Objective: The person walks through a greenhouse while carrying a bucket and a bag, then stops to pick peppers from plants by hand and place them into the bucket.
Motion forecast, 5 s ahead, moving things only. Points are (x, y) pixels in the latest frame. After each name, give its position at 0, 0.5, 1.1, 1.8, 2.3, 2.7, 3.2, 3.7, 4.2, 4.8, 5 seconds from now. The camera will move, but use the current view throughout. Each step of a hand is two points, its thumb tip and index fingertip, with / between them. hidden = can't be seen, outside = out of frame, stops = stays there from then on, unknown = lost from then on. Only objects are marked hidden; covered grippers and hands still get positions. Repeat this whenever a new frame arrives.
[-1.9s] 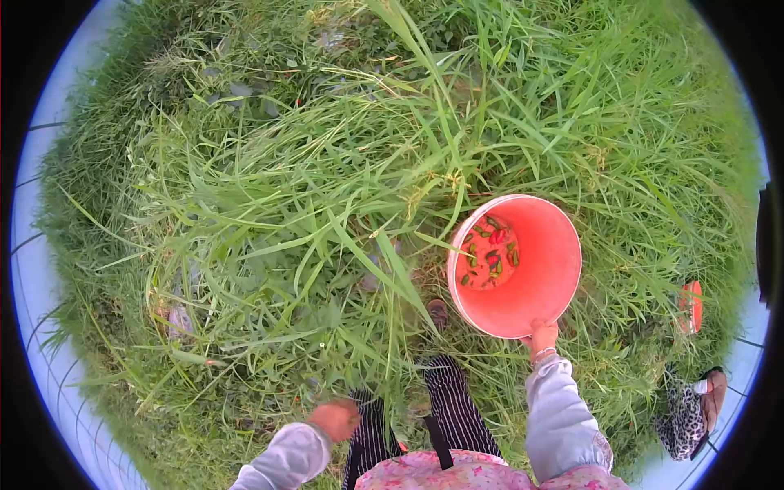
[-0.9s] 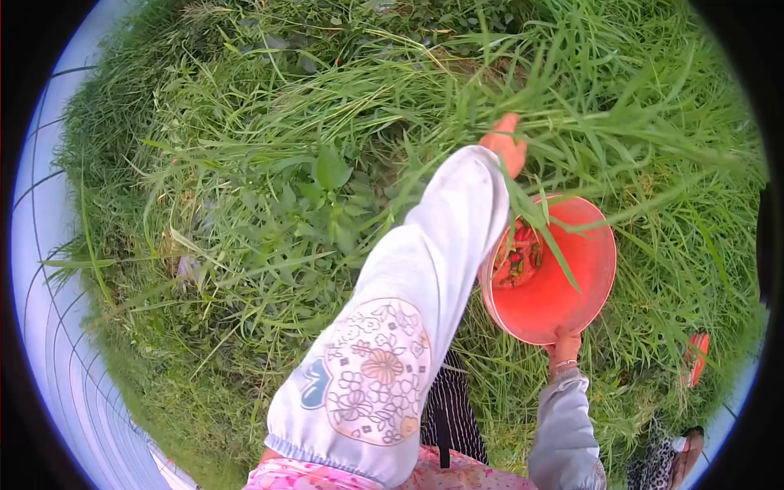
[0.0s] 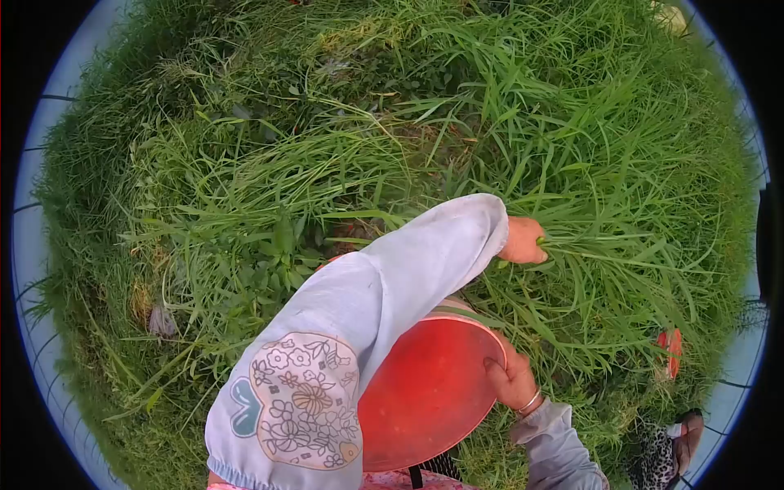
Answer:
red plastic bucket: (423, 386) (497, 233) (506, 278) (491, 284) stops
handful of green peppers: (540, 241) (413, 160) hidden hidden hidden hidden hidden (282, 313) (274, 271) (309, 312) (312, 312)
left hand: (545, 262)/(539, 243) (436, 172)/(440, 155) (357, 321)/(366, 306) (283, 333)/(281, 312) (325, 355)/(319, 332) (282, 350)/(289, 344) (302, 295)/(294, 291) (289, 306)/(290, 303) (285, 268)/(279, 271) (314, 307)/(308, 298) (333, 322)/(323, 294)
right hand: (491, 364)/(492, 334) (539, 286)/(541, 279) (555, 299)/(560, 289) (551, 298)/(562, 285) (299, 332)/(292, 323) (313, 349)/(302, 344) (320, 352)/(312, 346) (320, 348)/(315, 342) (312, 345)/(307, 338) (324, 307)/(311, 303) (329, 303)/(319, 298)

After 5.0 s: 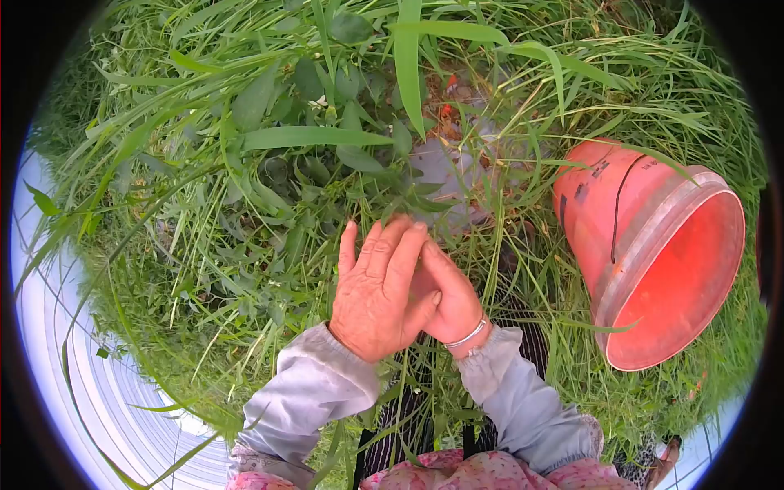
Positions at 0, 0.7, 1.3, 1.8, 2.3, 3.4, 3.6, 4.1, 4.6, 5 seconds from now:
handful of green peppers: (384, 271) (408, 267) (409, 289) (417, 282) (422, 248) (424, 251) (415, 258) (368, 305) hidden hidden
left hand: (427, 291)/(417, 228) (383, 298)/(383, 289) (316, 256)/(303, 210) (465, 290)/(469, 264) (339, 215)/(337, 206) (268, 199)/(278, 191) (274, 234)/(281, 223) (349, 311)/(334, 289) (384, 346)/(374, 316) (358, 349)/(351, 322)
right hand: (424, 246)/(397, 223) (408, 265)/(396, 241) (422, 275)/(401, 257) (417, 252)/(402, 231) (419, 227)/(420, 207) (426, 229)/(408, 216) (428, 234)/(407, 226) (352, 294)/(342, 277) (382, 306)/(358, 272) (368, 297)/(342, 268)

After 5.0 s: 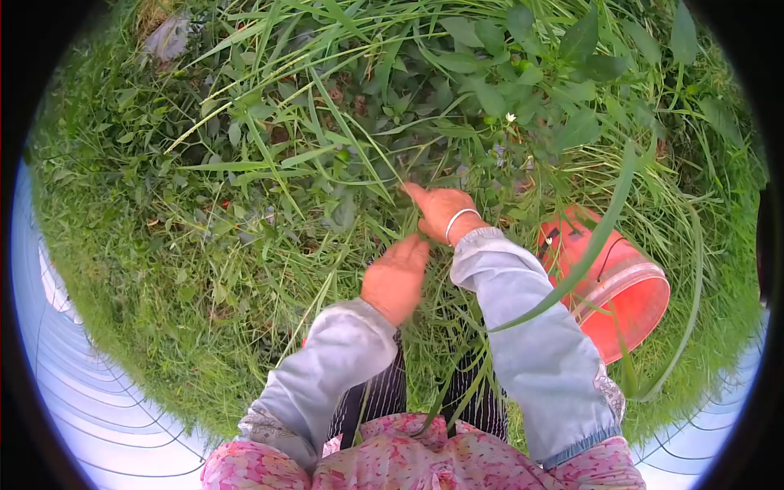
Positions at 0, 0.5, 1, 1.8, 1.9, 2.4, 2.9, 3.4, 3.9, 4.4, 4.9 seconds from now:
left hand: (406, 267)/(417, 238) (372, 234)/(375, 220) (370, 213)/(380, 205) (409, 257)/(407, 255) (408, 260)/(411, 257) (360, 156)/(366, 151) (368, 171)/(371, 155) (359, 224)/(349, 226) (424, 163)/(425, 158) (404, 157)/(407, 141) (413, 177)/(410, 164)
right hand: (428, 222)/(411, 185) (402, 205)/(393, 164) (427, 226)/(418, 198) (436, 234)/(433, 218) (437, 236)/(433, 221) (462, 237)/(456, 224) (472, 239)/(467, 225) (465, 239)/(461, 226) (458, 239)/(453, 225) (455, 238)/(447, 225) (459, 242)/(445, 226)

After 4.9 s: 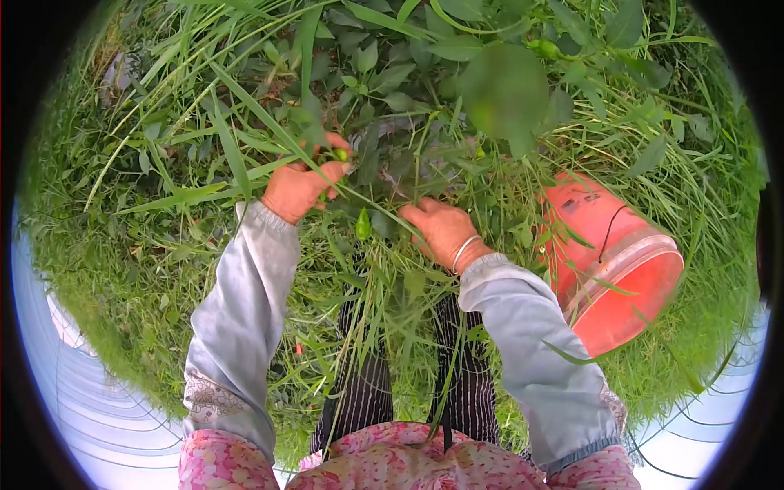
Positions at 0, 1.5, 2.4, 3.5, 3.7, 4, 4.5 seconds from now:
handful of small green peppers: (341, 156) (395, 308) hidden (663, 347) hidden hidden hidden
left hand: (345, 168)/(344, 152) (404, 321)/(407, 300) (438, 357)/(432, 338) (665, 337)/(672, 316) (639, 145)/(646, 116) (402, 105)/(387, 60) (423, 192)/(414, 169)
right hand: (425, 233)/(406, 216) (444, 236)/(424, 214) (466, 357)/(467, 344) (617, 334)/(614, 322) (615, 328)/(613, 317) (636, 310)/(633, 295) (426, 60)/(418, 26)

